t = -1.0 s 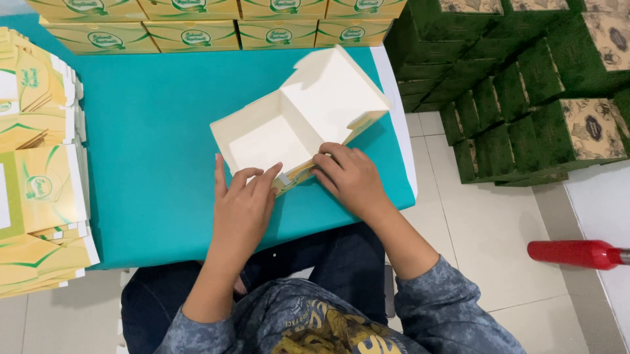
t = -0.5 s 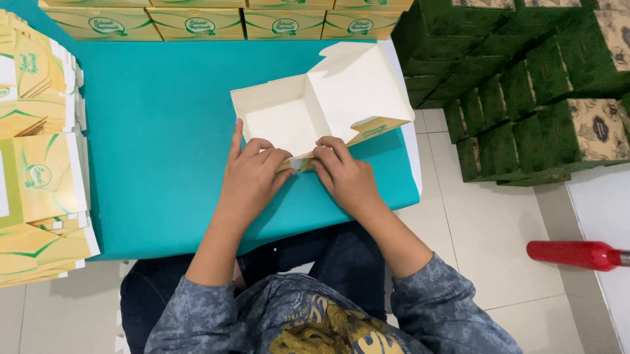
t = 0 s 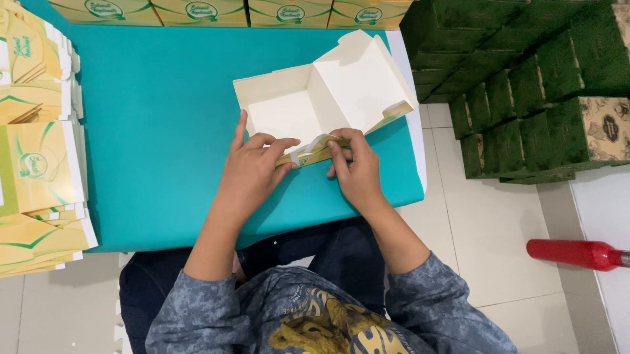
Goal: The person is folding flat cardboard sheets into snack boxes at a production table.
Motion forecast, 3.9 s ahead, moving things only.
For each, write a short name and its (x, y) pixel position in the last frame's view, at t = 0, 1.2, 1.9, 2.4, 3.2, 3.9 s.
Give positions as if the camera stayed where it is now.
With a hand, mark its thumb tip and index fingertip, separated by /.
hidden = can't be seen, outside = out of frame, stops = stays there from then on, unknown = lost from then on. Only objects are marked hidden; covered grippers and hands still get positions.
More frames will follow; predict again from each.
yellow cardboard snack box with white interior: (323, 99) (322, 100) (321, 99) (321, 100) (322, 99) (312, 92)
left hand: (295, 163)/(296, 141) (295, 165)/(295, 145) (287, 153)/(280, 150) (295, 159)/(289, 153) (291, 158)/(292, 141) (298, 160)/(291, 149)
right hand: (337, 144)/(334, 139) (313, 155)/(306, 148) (314, 155)/(304, 148) (314, 156)/(304, 149) (314, 155)/(306, 150) (308, 155)/(297, 152)

